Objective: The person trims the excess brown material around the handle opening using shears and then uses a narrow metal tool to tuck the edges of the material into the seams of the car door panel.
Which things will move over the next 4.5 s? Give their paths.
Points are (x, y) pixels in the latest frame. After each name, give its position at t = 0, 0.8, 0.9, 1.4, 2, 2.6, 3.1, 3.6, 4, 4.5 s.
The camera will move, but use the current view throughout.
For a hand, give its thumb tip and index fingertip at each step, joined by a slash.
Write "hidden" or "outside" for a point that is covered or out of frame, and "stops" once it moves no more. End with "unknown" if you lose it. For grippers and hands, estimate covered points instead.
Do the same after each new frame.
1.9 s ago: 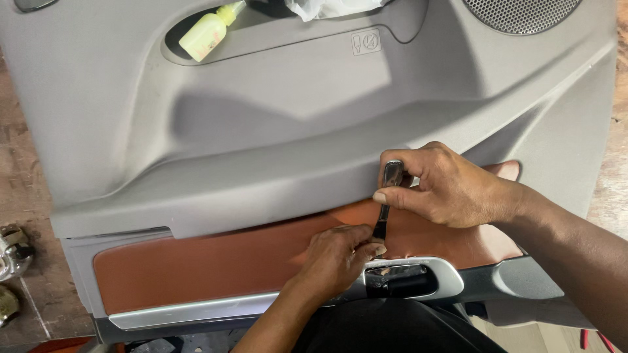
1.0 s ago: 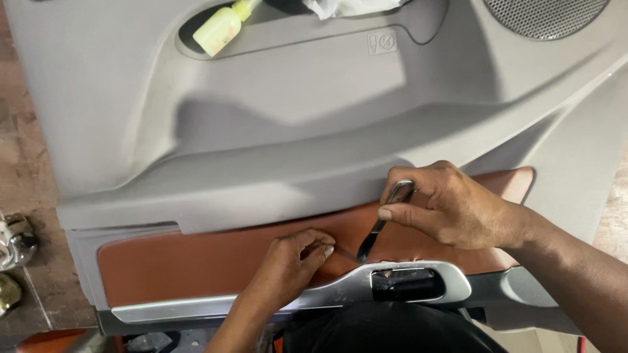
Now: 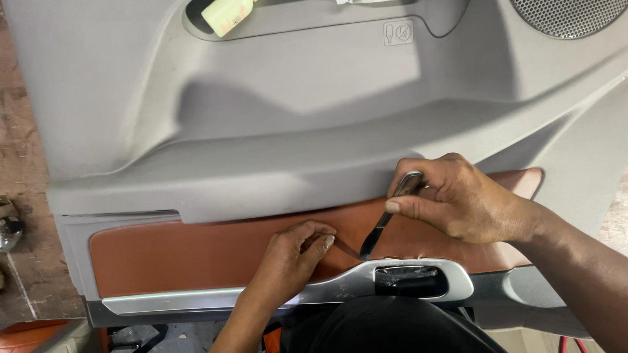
narrow metal tool: (390, 213) (412, 199) (412, 197) (417, 199) (432, 194) (434, 201) (419, 206) stops
left hand: (328, 239)/(332, 232) (368, 257)/(357, 253) (371, 259)/(357, 252) (364, 250)/(364, 244) (361, 251)/(361, 248) (370, 231)/(368, 233) (393, 245)/(396, 240) (395, 241)/(394, 242) stops
right hand: (392, 207)/(399, 206) (420, 190)/(426, 196) (420, 189)/(426, 195) (424, 190)/(428, 195) (440, 183)/(441, 188) (444, 191)/(446, 192) (420, 197)/(425, 199) (418, 192)/(429, 198) stops

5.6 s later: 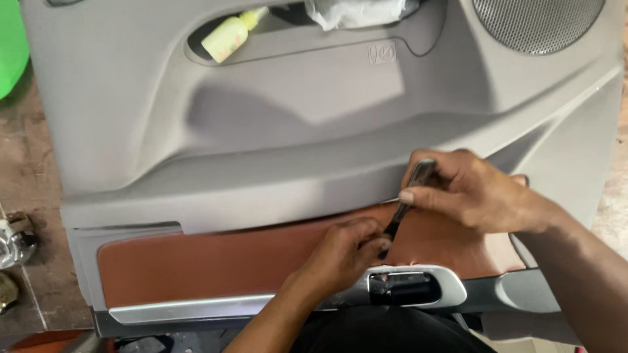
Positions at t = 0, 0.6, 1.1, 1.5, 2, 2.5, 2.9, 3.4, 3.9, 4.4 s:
left hand: (386, 248)/(382, 248) (391, 243)/(385, 250) (392, 242)/(385, 247) (390, 242)/(385, 249) (389, 241)/(383, 247) (389, 241)/(383, 244) (388, 242)/(381, 244) (389, 238)/(387, 238) (396, 239)/(390, 240) (396, 251)/(393, 244)
right hand: (407, 194)/(420, 202) (404, 196)/(421, 203) (402, 193)/(419, 200) (402, 193)/(419, 200) (403, 192)/(418, 200) (402, 193)/(417, 201) (400, 200)/(416, 204) (404, 194)/(416, 199) (406, 191)/(422, 200) (403, 231)/(402, 223)

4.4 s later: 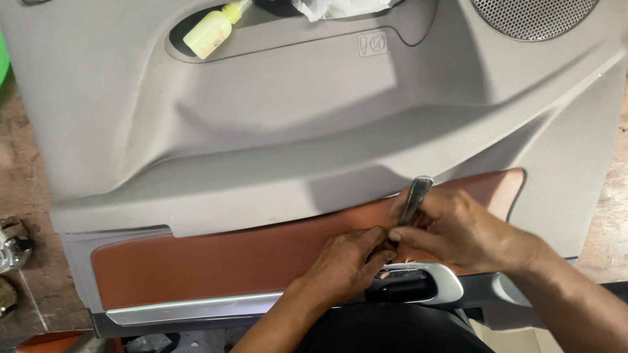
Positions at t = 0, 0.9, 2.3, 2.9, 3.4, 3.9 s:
narrow metal tool: (406, 216) (410, 226) (400, 219) (396, 217) (398, 215) (393, 221)
right hand: (396, 236)/(396, 227) (393, 242)/(396, 244) (389, 241)/(392, 236) (381, 241)/(390, 240) (384, 239)/(390, 239) (379, 241)/(385, 241)

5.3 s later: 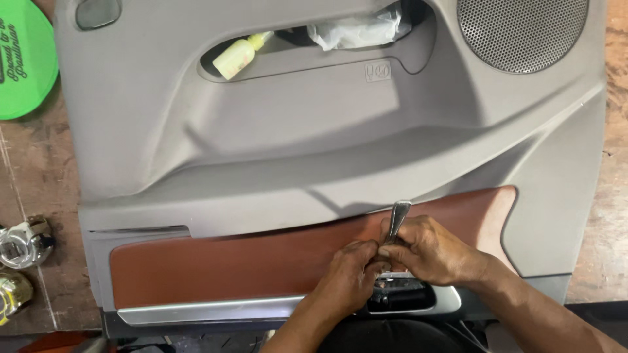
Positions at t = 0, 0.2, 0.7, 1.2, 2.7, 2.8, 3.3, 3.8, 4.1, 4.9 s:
narrow metal tool: (392, 233) (400, 226) (403, 229) (398, 228) (487, 185) (534, 191) (569, 239) (564, 241) (559, 243) (551, 235)
gray car door panel with brown insert: (324, 153) (324, 153) (324, 153) (324, 153) (324, 153) (324, 153) (329, 142) (328, 138) (327, 139) (322, 137)
left hand: (383, 261)/(380, 259) (386, 264)/(385, 257) (387, 262)/(380, 261) (386, 259)/(381, 258) (346, 252)/(343, 246) (356, 266)/(349, 252) (386, 279)/(381, 246) (379, 279)/(378, 246) (418, 282)/(410, 241) (378, 274)/(370, 234)
right hand: (381, 248)/(386, 251) (384, 247)/(382, 249) (389, 250)/(396, 252) (384, 246)/(397, 252) (443, 214)/(443, 216) (484, 213)/(485, 212) (561, 257)/(560, 253) (557, 257)/(558, 256) (554, 254)/(561, 257) (548, 250)/(553, 255)

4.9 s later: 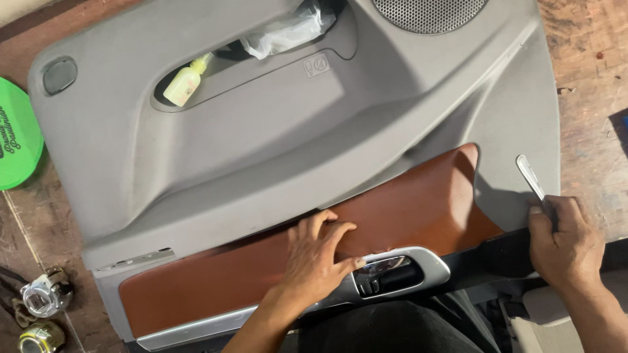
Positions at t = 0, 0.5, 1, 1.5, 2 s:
left hand: (363, 266)/(350, 228) (411, 259)/(400, 215) (346, 306)/(341, 265) (396, 290)/(399, 245) (343, 322)/(346, 281)

